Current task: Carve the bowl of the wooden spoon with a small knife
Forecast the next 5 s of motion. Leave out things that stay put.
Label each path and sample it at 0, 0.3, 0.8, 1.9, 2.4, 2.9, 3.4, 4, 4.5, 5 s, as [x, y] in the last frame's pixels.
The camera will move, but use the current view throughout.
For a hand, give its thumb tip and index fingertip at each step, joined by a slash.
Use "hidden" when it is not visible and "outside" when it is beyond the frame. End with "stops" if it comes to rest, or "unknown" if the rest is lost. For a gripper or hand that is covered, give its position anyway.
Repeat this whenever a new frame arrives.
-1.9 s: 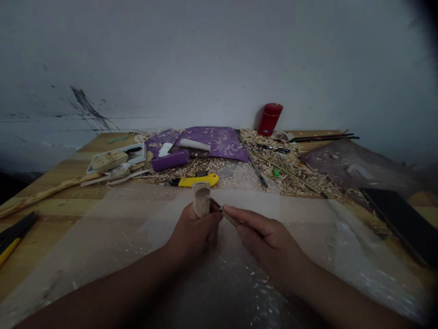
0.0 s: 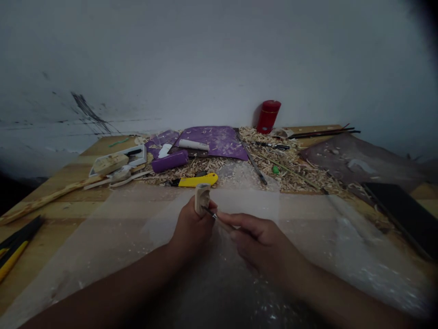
small wooden-handled carving knife: [224, 225] [218, 216] [229, 219] [222, 225] [221, 223] [222, 220] [224, 220] [222, 219] [222, 226] [222, 225]
left hand: [215, 212]/[213, 209] [217, 212]/[214, 209] [221, 213]/[217, 211] [218, 213]/[215, 211] [218, 214]/[215, 211] [219, 214]/[216, 212] [226, 215]/[219, 215] [218, 221]/[217, 215] [220, 217]/[218, 214] [216, 213]/[214, 210]
right hand: [233, 234]/[215, 217] [237, 239]/[217, 217] [235, 228]/[221, 206] [236, 237]/[217, 218] [233, 236]/[215, 217] [235, 235]/[215, 215] [234, 229]/[218, 206] [242, 236]/[220, 218] [237, 241]/[216, 224] [233, 236]/[214, 218]

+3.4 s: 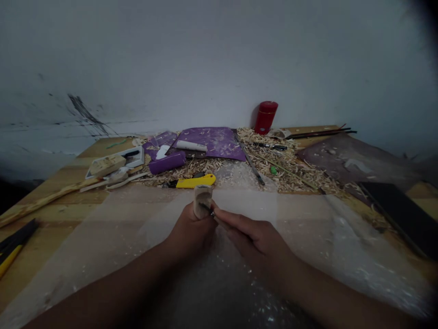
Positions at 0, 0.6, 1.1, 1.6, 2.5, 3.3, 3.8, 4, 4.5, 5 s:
pale wooden spoon blank: [203, 203] [201, 202] [202, 204] [201, 202] [203, 199] [202, 198] [210, 197] [209, 198] [207, 200] [199, 201]
small wooden-handled carving knife: [220, 221] [219, 221] [219, 228] [219, 226] [217, 214] [223, 218] [226, 215] [225, 216] [225, 216] [219, 204]
left hand: [223, 216]/[216, 217] [215, 223]/[214, 216] [217, 218]/[215, 216] [214, 215]/[212, 212] [217, 213]/[215, 213] [216, 213]/[213, 209] [222, 205]/[226, 199] unknown
right hand: [231, 231]/[215, 207] [239, 237]/[217, 219] [234, 242]/[213, 226] [230, 238]/[211, 220] [230, 232]/[213, 210] [227, 228]/[214, 203] [220, 229]/[218, 212] [221, 229]/[218, 212] [220, 228]/[218, 212] [220, 217]/[212, 198]

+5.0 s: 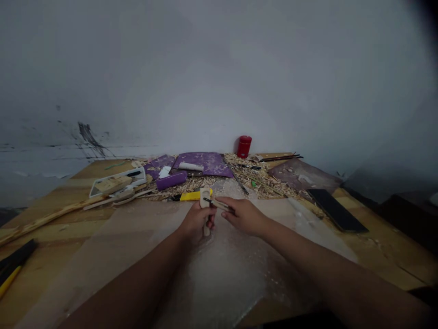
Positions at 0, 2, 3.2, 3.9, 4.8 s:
right hand: [222, 215]/[215, 201] [226, 216]/[214, 208] [230, 217]/[215, 208] [230, 222]/[214, 208] [232, 219]/[217, 210]

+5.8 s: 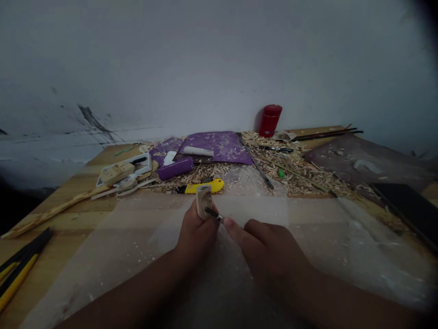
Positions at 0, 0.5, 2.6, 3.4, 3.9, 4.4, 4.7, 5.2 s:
pale wooden spoon blank: [203, 203] [202, 200] hidden [209, 193] [205, 198] [207, 197] [207, 196] [200, 211]
small wooden-handled carving knife: [224, 222] [233, 214] [230, 224] [241, 200] [236, 206] [236, 196] [234, 198] [240, 196]
left hand: [214, 223]/[213, 213] [222, 217]/[216, 212] unknown
right hand: [243, 243]/[223, 222] [244, 226]/[228, 211] [237, 231]/[220, 217] [259, 218]/[241, 202] [252, 219]/[236, 202] [261, 210]/[236, 195] [256, 214]/[235, 198] [257, 212]/[241, 192]

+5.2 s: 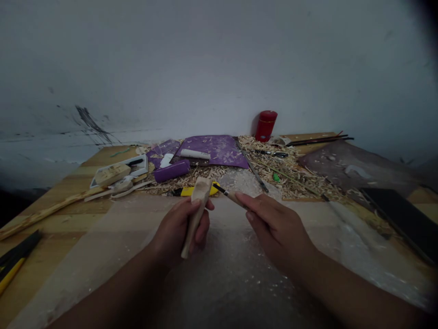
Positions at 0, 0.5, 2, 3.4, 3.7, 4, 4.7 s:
pale wooden spoon blank: [196, 214] [193, 202] [214, 237] [205, 211] [200, 209] [196, 214] [200, 222]
small wooden-handled carving knife: [235, 199] [228, 210] [226, 210] [232, 212] [239, 203] [238, 203] [239, 207]
left hand: [201, 200]/[212, 208] [204, 204]/[210, 227] [221, 231]/[227, 236] [211, 211]/[217, 213] [200, 201]/[217, 198] [194, 199]/[210, 209] [202, 200]/[212, 223]
right hand: [252, 214]/[236, 195] [244, 226]/[228, 203] [243, 228]/[226, 203] [244, 224]/[232, 207] [248, 214]/[239, 198] [247, 215]/[238, 199] [244, 221]/[236, 201]

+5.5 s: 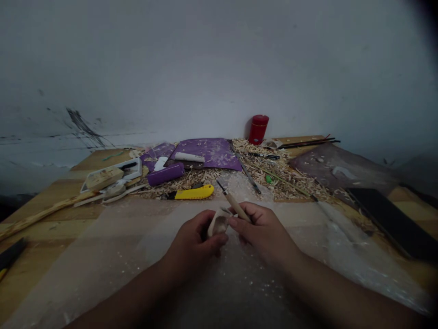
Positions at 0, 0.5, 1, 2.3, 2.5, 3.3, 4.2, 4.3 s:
pale wooden spoon blank: [218, 224] [222, 223] [195, 203] hidden hidden [198, 211] stops
small wooden-handled carving knife: [235, 205] [241, 200] [218, 216] [209, 220] [208, 222] [211, 226] [208, 223] [208, 223]
left hand: [228, 236]/[226, 225] [229, 237]/[228, 230] [207, 211]/[202, 214] unknown
right hand: [229, 219]/[227, 218] [235, 213]/[232, 211] [234, 231]/[218, 211] [231, 243]/[209, 221] [229, 241]/[208, 221] [239, 244]/[212, 223] [230, 244]/[208, 223] [231, 242]/[208, 223]

